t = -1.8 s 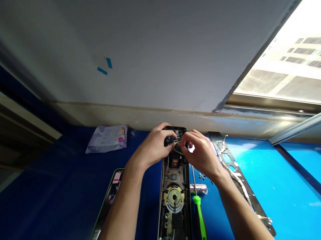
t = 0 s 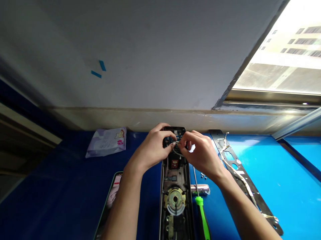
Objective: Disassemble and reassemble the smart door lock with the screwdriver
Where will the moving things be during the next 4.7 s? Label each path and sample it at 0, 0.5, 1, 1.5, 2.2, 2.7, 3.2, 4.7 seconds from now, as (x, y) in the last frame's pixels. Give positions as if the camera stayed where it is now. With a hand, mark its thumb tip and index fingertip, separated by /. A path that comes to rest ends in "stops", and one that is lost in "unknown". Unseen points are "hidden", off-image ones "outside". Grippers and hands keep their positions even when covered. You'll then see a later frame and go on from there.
left hand: (172, 143)/(178, 140) (171, 142)/(178, 139) (171, 143)/(178, 140) (172, 142)/(178, 140) (172, 143)/(178, 141) (174, 143)/(178, 141) (174, 143)/(177, 141) (169, 160)/(170, 144)
right hand: (184, 145)/(183, 149) (182, 145)/(183, 150) (183, 145)/(184, 150) (182, 145)/(183, 150) (185, 146)/(184, 149) (183, 145)/(184, 148) (183, 144)/(183, 148) (181, 159)/(177, 149)

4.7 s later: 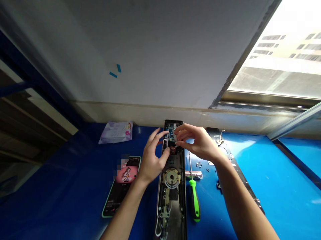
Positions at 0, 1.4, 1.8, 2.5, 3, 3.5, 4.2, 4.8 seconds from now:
left hand: (168, 146)/(169, 134) (172, 151)/(169, 142) (172, 151)/(169, 143) (172, 151)/(169, 143) (172, 152)/(169, 143) (172, 152)/(169, 143) (171, 152)/(170, 145) (170, 152)/(172, 148)
right hand: (177, 144)/(174, 136) (175, 145)/(171, 137) (175, 145)/(170, 138) (175, 144)/(171, 138) (175, 145)/(170, 138) (175, 145)/(170, 138) (174, 144)/(172, 141) (176, 149)/(173, 150)

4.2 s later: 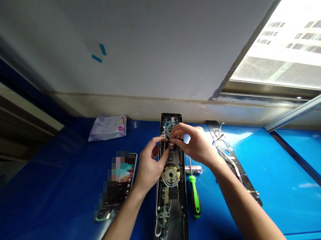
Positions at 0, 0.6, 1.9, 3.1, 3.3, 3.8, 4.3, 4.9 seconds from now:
black plastic cover bracket: (217, 180) (217, 180) (217, 180) (217, 180) (217, 180) (217, 180) (217, 180) (219, 170)
left hand: (170, 148)/(169, 141) (168, 149)/(171, 144) (170, 149)/(172, 146) (202, 156)/(211, 153) (169, 153)/(175, 143) (203, 158)/(208, 157) (211, 165)/(210, 165) (177, 148)/(182, 140)
right hand: (173, 139)/(171, 137) (175, 145)/(172, 146) (176, 145)/(172, 146) (211, 148)/(211, 144) (211, 149)/(212, 145) (209, 147)/(210, 144) (217, 153)/(218, 152) (210, 159)/(219, 160)

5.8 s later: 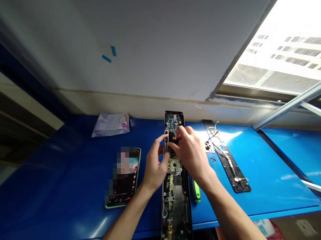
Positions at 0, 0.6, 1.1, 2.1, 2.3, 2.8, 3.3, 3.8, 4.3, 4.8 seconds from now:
green and black screwdriver: (196, 187) (196, 187) (210, 160) (229, 141) (230, 140) (254, 134) (270, 121) (239, 124) (250, 109) (226, 94)
small screw: hidden hidden hidden hidden hidden (208, 145) (203, 143) (193, 148) (190, 147) (177, 132)
left hand: (168, 150)/(168, 136) (167, 148)/(167, 134) (198, 144)/(204, 142) (198, 156)/(197, 154) (196, 155)/(196, 154) (208, 148)/(205, 151) (204, 144)/(206, 142) (196, 150)/(197, 148) (194, 148)/(193, 147) (176, 135)/(179, 133)
right hand: (172, 142)/(174, 138) (197, 146)/(199, 150) (210, 164)/(209, 163) (227, 136)/(229, 130) (227, 135)/(230, 129) (248, 128)/(258, 120) (261, 113)/(282, 98) (240, 112)/(249, 101) (228, 113)/(252, 78) (209, 105)/(243, 60)

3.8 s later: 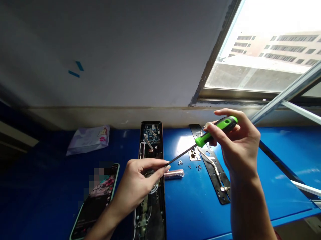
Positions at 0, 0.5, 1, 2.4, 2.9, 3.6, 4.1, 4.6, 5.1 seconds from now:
green and black screwdriver: (202, 141) hidden hidden (45, 107) (41, 115) hidden hidden hidden hidden
small screw: (167, 165) (163, 164) (149, 148) hidden hidden hidden hidden hidden hidden
left hand: (170, 166)/(171, 164) (166, 166)/(167, 163) (147, 152)/(153, 149) (138, 138)/(141, 131) (141, 141)/(146, 139) (136, 135)/(146, 141) stops
right hand: (206, 126)/(215, 114) (181, 133)/(197, 97) (159, 127)/(175, 81) (139, 134)/(128, 104) (139, 135)/(128, 106) (132, 134)/(121, 116) (146, 124)/(131, 106) (138, 130)/(116, 110) (138, 133)/(129, 118)

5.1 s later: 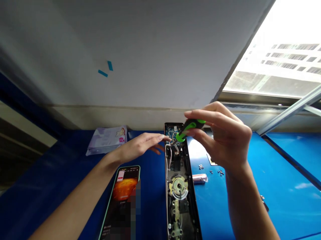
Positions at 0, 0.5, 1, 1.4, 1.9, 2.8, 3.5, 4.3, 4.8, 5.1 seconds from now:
green and black screwdriver: (183, 135) (183, 133) (183, 133) (181, 132) (176, 138) (225, 151) (225, 146) (251, 135) (266, 137) (251, 125)
small screw: hidden hidden hidden hidden hidden hidden hidden (203, 153) (203, 159) (194, 150)
left hand: (165, 138)/(173, 142) (167, 140)/(174, 143) (168, 140)/(174, 143) (168, 140)/(175, 145) (166, 139)/(174, 145) (210, 176)/(205, 173) (203, 171)/(200, 172) (207, 157)/(201, 159) (206, 163)/(205, 162) (199, 153)/(197, 154)
right hand: (185, 131)/(186, 113) (190, 126)/(186, 107) (190, 128)/(180, 104) (185, 132)/(176, 108) (177, 145)/(171, 126) (220, 146)/(220, 139) (223, 142)/(224, 134) (251, 126)/(252, 115) (269, 128)/(296, 106) (249, 122)/(281, 81)

